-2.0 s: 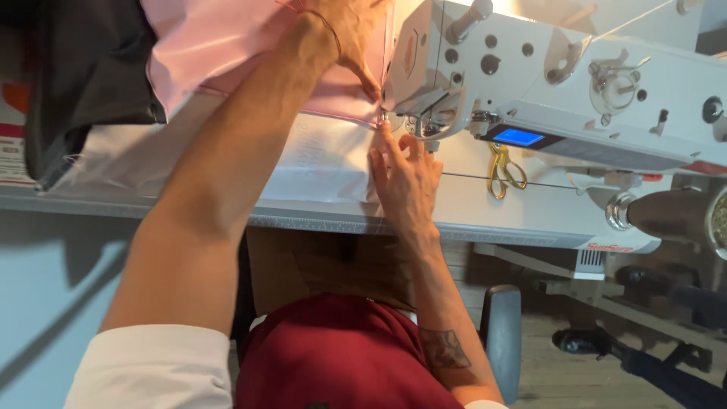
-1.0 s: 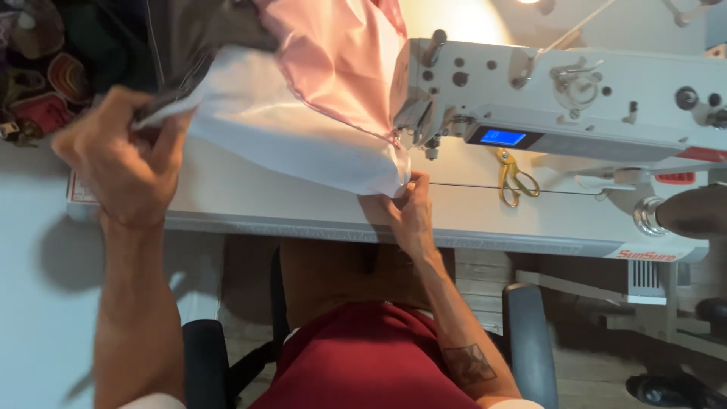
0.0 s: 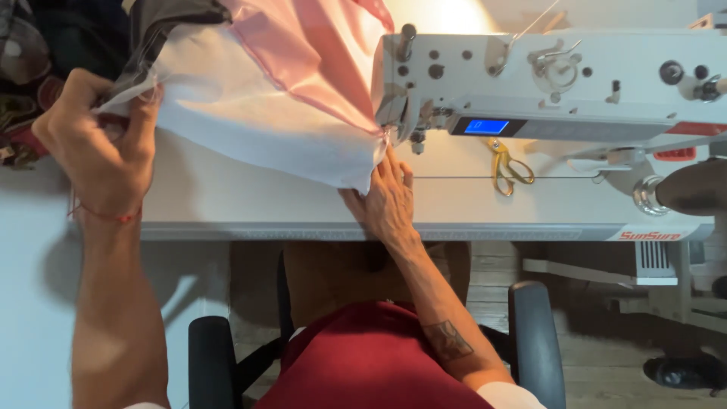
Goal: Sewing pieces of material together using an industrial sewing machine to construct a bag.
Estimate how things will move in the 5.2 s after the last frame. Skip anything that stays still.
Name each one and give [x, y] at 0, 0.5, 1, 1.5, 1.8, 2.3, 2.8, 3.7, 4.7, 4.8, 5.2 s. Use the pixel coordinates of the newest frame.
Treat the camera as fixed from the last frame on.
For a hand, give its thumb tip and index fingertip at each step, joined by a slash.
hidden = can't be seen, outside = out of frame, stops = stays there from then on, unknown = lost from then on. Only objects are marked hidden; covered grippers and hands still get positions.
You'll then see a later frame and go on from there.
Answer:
pink, white and black fabric bag: [270, 80] [267, 64] [280, 72] [272, 77] [270, 64] [261, 64] [262, 70] [259, 63] [259, 72] stops
gold-handled scissors: [503, 159] [503, 159] [503, 159] [503, 159] [503, 159] [503, 159] [503, 159] [503, 159] [490, 139] [490, 147] [436, 191]
left hand: [147, 100]/[124, 113] [148, 85]/[122, 111] [149, 87]/[131, 104] [147, 107]/[131, 120] [132, 81]/[132, 87] [361, 164]/[362, 155] [367, 139]/[368, 119] [370, 125]/[368, 120] [368, 149]/[377, 134] [366, 145]/[374, 135] [371, 159]/[365, 137]
right hand: [343, 188]/[358, 155] [367, 175]/[357, 164] [350, 190]/[360, 161] [375, 164]/[380, 136] [343, 182]/[356, 152] [329, 186]/[338, 158] [357, 171]/[367, 153] [342, 171]/[369, 135] [495, 164]/[503, 136] [498, 170]/[507, 138] [441, 208]/[432, 214]

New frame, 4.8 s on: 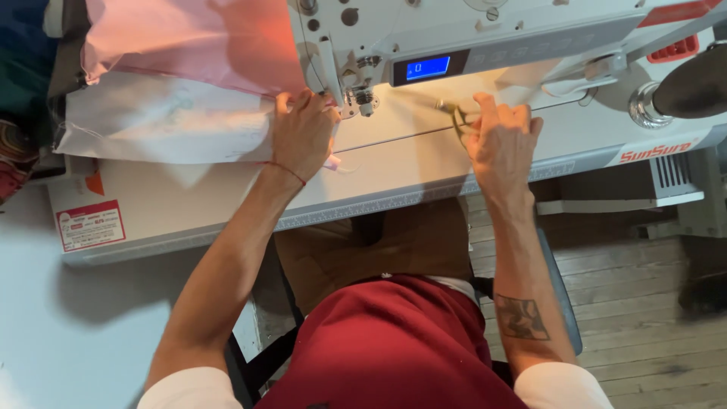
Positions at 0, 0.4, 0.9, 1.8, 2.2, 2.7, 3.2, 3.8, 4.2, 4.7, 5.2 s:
pink, white and black fabric bag: [193, 75] [191, 79] [191, 89] [208, 85] [200, 72] [197, 74] [200, 73] [205, 93] [219, 106] [225, 100] [229, 101]
gold-handled scissors: [454, 112] [403, 171] [388, 164] [384, 135] [449, 114] [459, 102] [456, 92] stops
left hand: [327, 134]/[333, 121] [334, 148]/[322, 126] [332, 154]/[321, 139] [333, 157]/[323, 130] [333, 143]/[333, 122] [335, 133]/[337, 123] [335, 126]/[343, 109] [336, 154]/[345, 148] [345, 177]/[339, 130] [342, 137]/[346, 105] [353, 150]/[351, 102]
right hand: [469, 135]/[472, 99] [413, 188]/[408, 194] [393, 197]/[412, 180] [405, 163]/[411, 140] [473, 150]/[468, 120] [467, 126]/[473, 99] [324, 179]/[319, 151] [341, 212]/[331, 207] [362, 178]/[377, 152] [359, 162]/[358, 135] [358, 157]/[360, 129]

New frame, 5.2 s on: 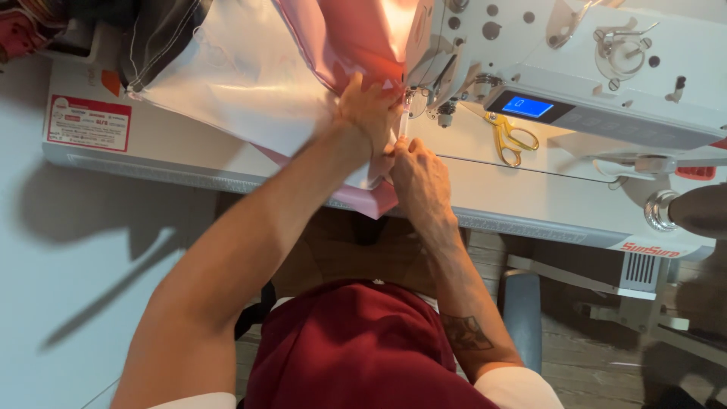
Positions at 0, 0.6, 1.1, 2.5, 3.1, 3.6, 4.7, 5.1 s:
pink, white and black fabric bag: [278, 68] [276, 60] [276, 66] [320, 120] [331, 121] [331, 119] [274, 63] [268, 70]
left hand: [387, 154]/[396, 106] [395, 107]/[402, 79] [402, 102]/[408, 74] [396, 91]/[398, 64] [392, 90]/[384, 72] [389, 88]/[386, 64] [396, 95]/[405, 67] [397, 97]/[398, 67]
right hand: [395, 163]/[403, 137] [393, 160]/[400, 139] [395, 162]/[405, 131] [394, 152]/[401, 132] [399, 137]/[401, 140] [399, 132]/[406, 110] [376, 138]/[394, 125] [378, 139]/[395, 126]

